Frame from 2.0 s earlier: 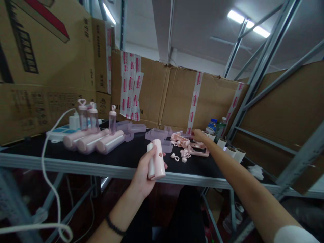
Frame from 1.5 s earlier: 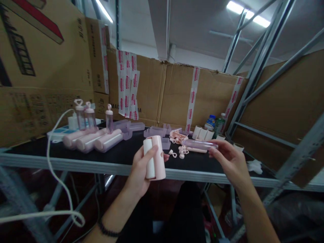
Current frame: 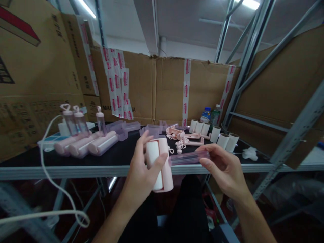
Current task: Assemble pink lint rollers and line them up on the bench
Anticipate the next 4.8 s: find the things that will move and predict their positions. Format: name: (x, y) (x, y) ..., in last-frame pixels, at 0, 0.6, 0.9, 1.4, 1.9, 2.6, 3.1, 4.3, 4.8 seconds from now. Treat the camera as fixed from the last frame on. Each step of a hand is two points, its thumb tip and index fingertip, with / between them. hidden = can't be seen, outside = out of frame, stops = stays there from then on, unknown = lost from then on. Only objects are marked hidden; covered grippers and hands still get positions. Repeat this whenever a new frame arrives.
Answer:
pink lint roller head with white roll: (159, 165) (142, 180) (148, 179) (134, 165) (134, 172) (157, 133) (159, 133) (148, 140) (122, 140)
translucent purple roller handle: (188, 158) (128, 144) (141, 148) (167, 161) (170, 168) (152, 116) (156, 119) (146, 125) (117, 124)
pink heart-loop cap: (179, 150) (179, 150) (179, 146) (178, 154) (181, 163) (151, 102) (156, 108) (146, 115) (116, 115)
translucent purple roller cover: (157, 142) (157, 142) (157, 142) (157, 142) (157, 142) (157, 142) (157, 142) (150, 146) (123, 147)
left hand: (168, 156)/(156, 138) (140, 138)/(139, 149) (153, 149)/(150, 151) (174, 164)/(171, 165) (177, 170)/(173, 169) (158, 109)/(154, 110) (162, 115)/(158, 115) (154, 126)/(149, 122) (125, 127)/(117, 125)
right hand: (199, 160)/(197, 156) (188, 144)/(187, 142) (179, 148)/(181, 149) (179, 152)/(179, 150) (181, 161)/(181, 164) (216, 137)/(210, 133) (217, 134)/(211, 132) (214, 136)/(208, 134) (208, 135)/(202, 135)

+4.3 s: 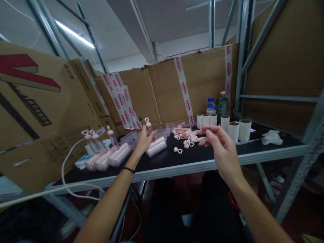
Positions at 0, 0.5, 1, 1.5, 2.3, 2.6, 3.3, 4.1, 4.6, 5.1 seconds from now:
pink lint roller head with white roll: (156, 144) (133, 150) (126, 156) stops
translucent purple roller handle: (150, 132) (124, 137) (121, 141) stops
pink heart-loop cap: (147, 122) (122, 129) (117, 131) stops
translucent purple roller cover: (157, 150) (134, 155) (129, 160) stops
translucent purple roller cover: (157, 137) (157, 137) (161, 137) (159, 145) (149, 148) (140, 153) stops
white adhesive paper roll: (233, 132) (233, 132) (233, 132) (233, 132) (226, 127) (175, 156) (153, 150) stops
left hand: (157, 131)/(152, 128) (131, 138)/(125, 138) (160, 138)/(160, 136) (158, 146)/(157, 150) (156, 150)/(157, 150) (181, 162)/(170, 144) (157, 152)/(151, 146) stops
right hand: (207, 131)/(203, 130) (203, 131)/(200, 131) (199, 137)/(198, 138) (210, 137)/(205, 135) (228, 121)/(229, 122) (173, 148)/(175, 149) (173, 137)/(173, 133) (174, 133)/(175, 130) (174, 131)/(175, 128) (170, 136)/(170, 133)

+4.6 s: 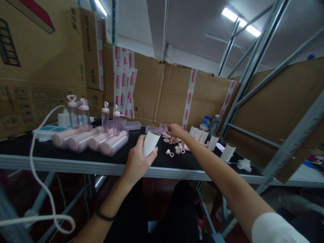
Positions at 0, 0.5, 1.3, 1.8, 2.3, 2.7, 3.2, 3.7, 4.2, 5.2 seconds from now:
white adhesive paper roll: (151, 144) (152, 145) (154, 148) (155, 150) (148, 155) (136, 146) (137, 141) (143, 144) (152, 148) (130, 146)
round pink end plug: hidden (164, 134) (160, 139) (159, 142) (152, 138) (128, 135) (122, 140) (128, 140) (144, 137) (129, 132)
round pink end plug: hidden hidden hidden hidden (165, 143) (167, 140) (162, 132) (158, 146) (159, 160) (133, 160)
left hand: (157, 148)/(152, 140) (158, 149)/(153, 140) (162, 152)/(157, 143) (165, 154)/(160, 145) (156, 146)/(155, 136) (132, 138)/(129, 137) (135, 137)/(128, 138) (143, 140)/(135, 135) (152, 141)/(150, 135) (131, 136)/(131, 137)
right hand: (168, 134)/(169, 131) (162, 137)/(163, 135) (159, 135)/(156, 134) (162, 139)/(152, 136) (169, 134)/(159, 124) (163, 139)/(166, 137) (163, 135)/(162, 126) (157, 154)/(157, 140) (153, 167)/(163, 135) (153, 145)/(159, 141)

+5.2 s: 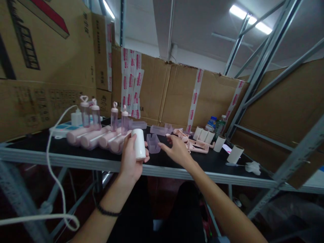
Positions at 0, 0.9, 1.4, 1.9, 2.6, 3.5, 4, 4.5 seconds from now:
white adhesive paper roll: (139, 144) (135, 141) (140, 144) (155, 152) (176, 167) (183, 168) (190, 171) (192, 173)
round pink end plug: (137, 131) (133, 127) (139, 130) (153, 138) (173, 152) (181, 152) hidden hidden
round pink end plug: (141, 158) (137, 156) (141, 158) (157, 166) (180, 183) (186, 187) hidden hidden
pink roller frame: (199, 148) (195, 146) (198, 142) (202, 149) (202, 169) (206, 171) (216, 177) (216, 178)
left hand: (140, 135)/(139, 135) (137, 132)/(133, 132) (143, 135)/(140, 136) (155, 142)/(154, 142) (174, 157)/(171, 155) (184, 157)/(179, 155) (197, 166)/(190, 152) (200, 170)/(193, 152)
right hand: (160, 144)/(165, 140) (192, 142)/(192, 142) (198, 143)/(197, 141) (201, 139)/(199, 143) (188, 157)/(187, 155) (190, 157)/(185, 153) (204, 152)/(198, 159) (204, 152)/(198, 161)

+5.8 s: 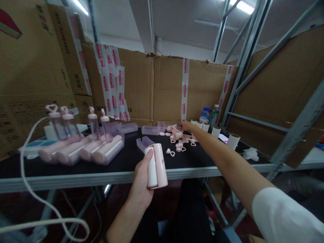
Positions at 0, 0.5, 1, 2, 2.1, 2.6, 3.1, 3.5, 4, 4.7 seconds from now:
translucent purple roller cover: (145, 143) (145, 143) (145, 143) (145, 143) (145, 143) (145, 143) (147, 148) (146, 152) (149, 154) (149, 157)
white adhesive paper roll: (151, 167) (151, 168) (152, 173) (157, 186) (158, 187) (162, 174) (148, 134) (144, 145) (147, 150) (149, 154)
pink roller frame: (160, 165) (160, 165) (164, 170) (172, 179) (173, 181) (174, 168) (153, 131) (148, 141) (148, 146) (149, 148)
translucent purple roller handle: (180, 127) (181, 126) (195, 154) (199, 166) (201, 167) (192, 154) (159, 115) (148, 125) (142, 133) (146, 132)
pink heart-loop cap: hidden hidden hidden hidden hidden hidden hidden hidden (160, 137) (158, 116)
left hand: (153, 151)/(158, 154) (152, 151)/(156, 152) (161, 155)/(157, 151) (166, 165)/(156, 152) (167, 163)/(158, 152) (163, 158)/(157, 150) (149, 157)/(134, 138) (150, 160)/(135, 139) (150, 143)/(141, 131) (150, 139)/(151, 141)
right hand: (176, 126)/(177, 124) (179, 124)/(181, 123) (188, 160)/(188, 155) (186, 178)/(186, 166) (187, 179)/(187, 167) (186, 158)/(183, 157) (151, 116)/(157, 122) (144, 132)/(147, 133) (159, 137)/(159, 137) (154, 118)/(158, 118)

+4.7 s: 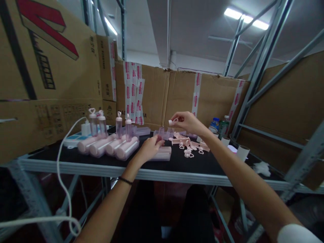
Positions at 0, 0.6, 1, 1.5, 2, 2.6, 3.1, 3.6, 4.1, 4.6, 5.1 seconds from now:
pink heart-loop cap: (173, 122) (158, 125) (160, 126) (162, 124) stops
left hand: (164, 141)/(164, 143) (166, 132)/(167, 131) (167, 132)/(168, 128) (165, 132)/(166, 131) (167, 131)/(168, 128) stops
right hand: (170, 123)/(172, 124) (160, 126)/(162, 127) (161, 128)/(159, 124) (160, 124)/(161, 128) stops

